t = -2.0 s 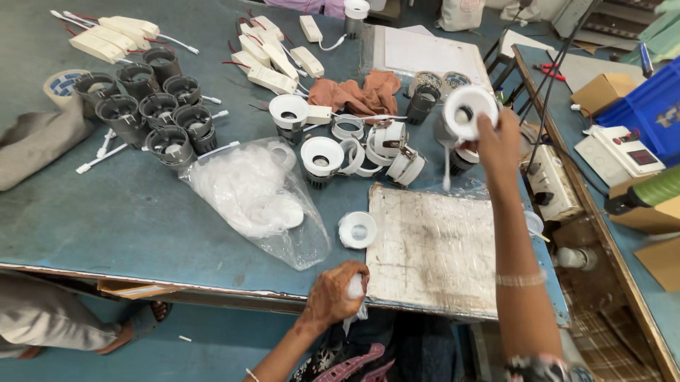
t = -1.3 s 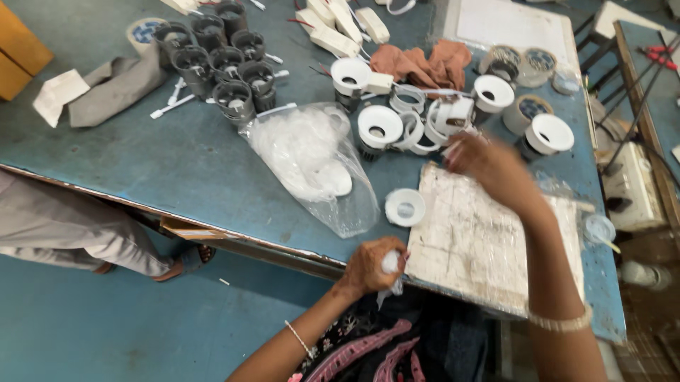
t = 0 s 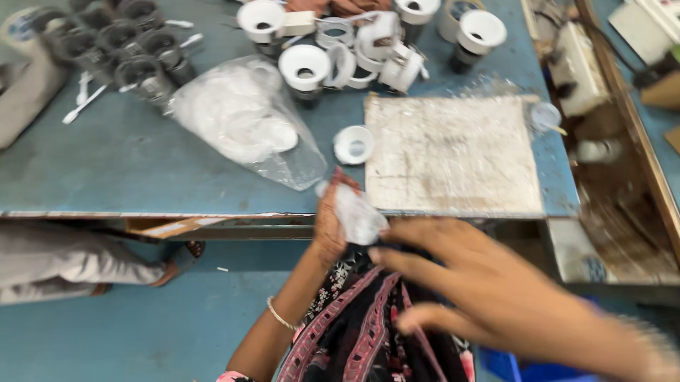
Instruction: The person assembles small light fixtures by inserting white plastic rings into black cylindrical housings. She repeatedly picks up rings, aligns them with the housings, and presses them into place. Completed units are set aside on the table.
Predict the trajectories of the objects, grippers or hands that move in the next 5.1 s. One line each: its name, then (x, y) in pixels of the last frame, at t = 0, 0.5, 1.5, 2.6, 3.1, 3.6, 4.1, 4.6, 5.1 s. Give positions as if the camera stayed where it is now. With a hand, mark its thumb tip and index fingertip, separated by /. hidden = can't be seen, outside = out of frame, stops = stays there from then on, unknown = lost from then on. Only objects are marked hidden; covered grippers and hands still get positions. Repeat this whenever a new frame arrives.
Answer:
wad of white plastic wrappers: (355, 214) (316, 198) (205, 159) (176, 160) (186, 162) (173, 164) (174, 172) (178, 164) (229, 189)
large clear plastic bag: (249, 122) (249, 122) (249, 122) (243, 136) (228, 121) (210, 131) (221, 122) (215, 125) (212, 139)
left hand: (338, 171)/(348, 180) (333, 197)/(330, 172) (220, 143)/(207, 141) (197, 143)/(182, 146) (205, 142)/(192, 146) (189, 141)/(178, 147) (191, 149)/(181, 152) (190, 141)/(181, 149) (206, 185)/(228, 167)
right hand: (420, 329)/(397, 260) (317, 216)/(311, 176) (411, 125)/(414, 116) (239, 144)/(236, 119) (197, 121)/(205, 98) unknown

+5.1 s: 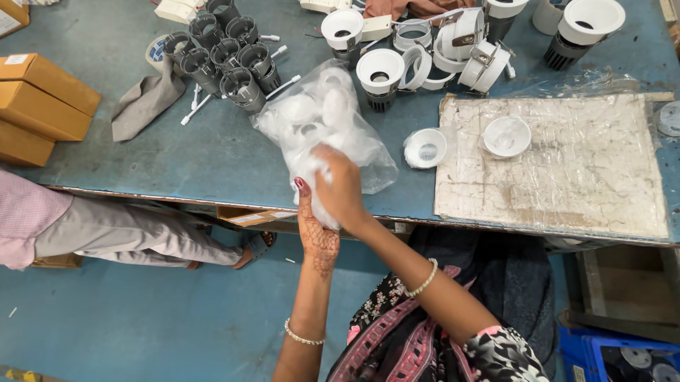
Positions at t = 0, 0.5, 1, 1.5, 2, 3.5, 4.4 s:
wad of white plastic wrappers: (317, 191) (319, 212) (328, 213) hidden hidden hidden hidden
large clear plastic bag: (324, 127) (324, 127) (324, 127) (335, 157) (335, 148) (329, 147) (325, 140)
left hand: (297, 187)/(315, 170) (306, 209)/(332, 194) (317, 201)/(333, 192) unknown
right hand: (316, 170)/(314, 154) (310, 217)/(319, 215) (336, 244)/(327, 213) (365, 186)/(370, 166) (374, 177)/(379, 169) (347, 145)/(352, 125) (332, 148)/(336, 113)

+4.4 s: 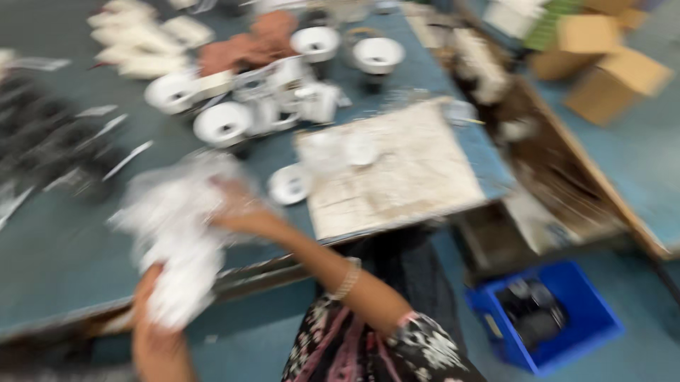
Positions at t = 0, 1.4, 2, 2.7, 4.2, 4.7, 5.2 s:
wad of white plastic wrappers: hidden (178, 268) (221, 291) (227, 291) (212, 277) (239, 264) (285, 240)
large clear plastic bag: (191, 207) (195, 199) (209, 209) (197, 221) (140, 240) stops
plastic-wrapped white ring: hidden (329, 111) (338, 133) stops
right hand: (202, 212)/(198, 176) (309, 150)/(313, 131) (192, 232)/(160, 200) (196, 246)/(149, 219) (197, 323)/(199, 263) (237, 286)/(229, 256) (290, 253)/(292, 226)

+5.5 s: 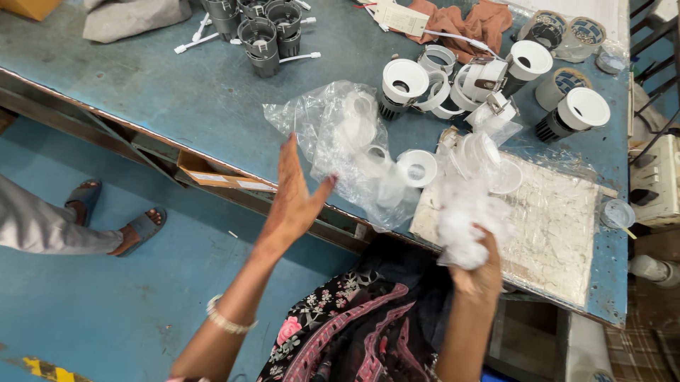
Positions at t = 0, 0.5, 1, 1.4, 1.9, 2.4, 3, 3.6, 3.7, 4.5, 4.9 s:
wad of white plastic wrappers: (470, 223) (523, 247) (541, 253) (544, 248) (547, 253) (490, 238) (408, 190) (356, 155) (349, 157) (243, 112) (189, 67)
large clear plastic bag: (345, 146) (345, 146) (355, 154) (320, 92) (331, 41) outside (367, 78) (368, 139) (366, 131) (269, 118) (250, 111)
white ring in crumpled plastic wrap: (355, 131) (355, 131) (355, 131) (334, 80) (340, 88) (344, 93) stops
left hand: (334, 172)/(292, 131) (293, 67)/(273, 80) (345, 88)/(331, 95) outside unknown
right hand: (482, 228)/(471, 212) (536, 256)/(523, 222) (550, 255)/(542, 235) (553, 255)/(549, 243) (551, 260)/(561, 243) (494, 242)/(489, 235) (408, 191)/(418, 169) (344, 154)/(357, 133) (342, 156)/(355, 131) (243, 132)/(245, 90) (276, 195)/(274, 154)

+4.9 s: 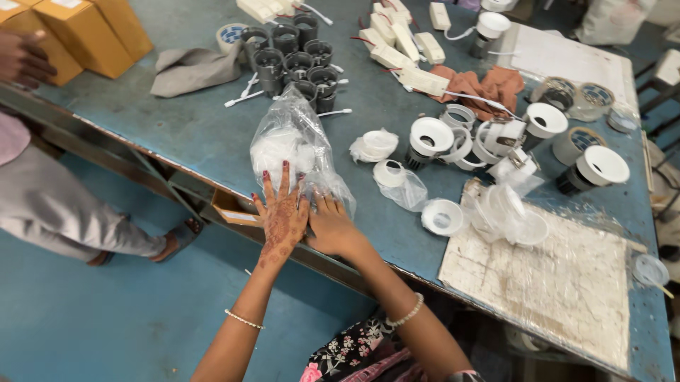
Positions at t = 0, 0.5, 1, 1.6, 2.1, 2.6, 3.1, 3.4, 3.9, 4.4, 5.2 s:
large clear plastic bag: (297, 159) (267, 146) (263, 133) (265, 141) (270, 138) (261, 128) (267, 139) stops
black cylindrical housing with white lead: (302, 99) (301, 99) (288, 56) (253, 87) (278, 92) (284, 120) (285, 126) stops
white paper label slip: hidden hidden hidden hidden hidden hidden (201, 192) (201, 192) (201, 192) (201, 192) (214, 198)
left hand: (307, 199)/(303, 177) (287, 177)/(269, 154) (282, 162)/(264, 138) (282, 157)/(269, 132) (289, 160)/(283, 145) (290, 158)/(256, 127) (283, 164)/(263, 140) (290, 123)/(272, 96) (319, 127)/(306, 100) (310, 171)/(297, 158) (231, 190)/(240, 186)
right hand: (307, 236)/(306, 197) (296, 114)/(305, 92) (283, 73)/(296, 71) (240, 97)/(259, 87) (267, 106)/(291, 96) (276, 139)/(293, 125) (353, 194)/(363, 182) (369, 208)/(367, 206) stops

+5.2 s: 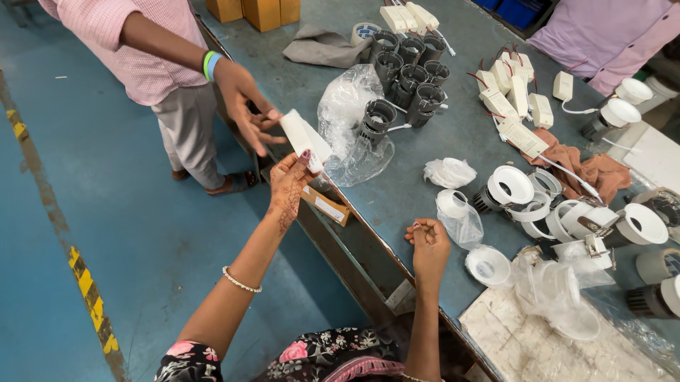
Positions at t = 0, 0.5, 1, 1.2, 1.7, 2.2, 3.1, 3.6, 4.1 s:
black cylindrical housing with white lead: (376, 121) (376, 121) (376, 121) (376, 121) (389, 115) (368, 124) stops
white paper label slip: (305, 139) (314, 151) (348, 138) (352, 145) (355, 137) (346, 138) (343, 141) (342, 143) hidden
bunch of black cylindrical housings: (386, 59) (386, 59) (386, 59) (386, 59) (386, 59) (386, 59) (397, 55) (399, 32) (446, 96)
left hand: (305, 153)/(313, 154) (311, 159)/(309, 170) (327, 152)/(330, 142) (339, 157)/(345, 139) (351, 154)/(351, 140) (352, 156)/(348, 135) (401, 50)/(415, 46) (408, 10)/(416, 10) (439, 81)/(450, 74)
right hand: (417, 224)/(416, 222) (416, 225)/(415, 223) (416, 224)/(414, 223) (405, 193)/(415, 185) (381, 107)/(391, 114) (356, 132)/(371, 130) (401, 166)/(401, 175) (401, 164)/(401, 171) (429, 189)/(417, 192)

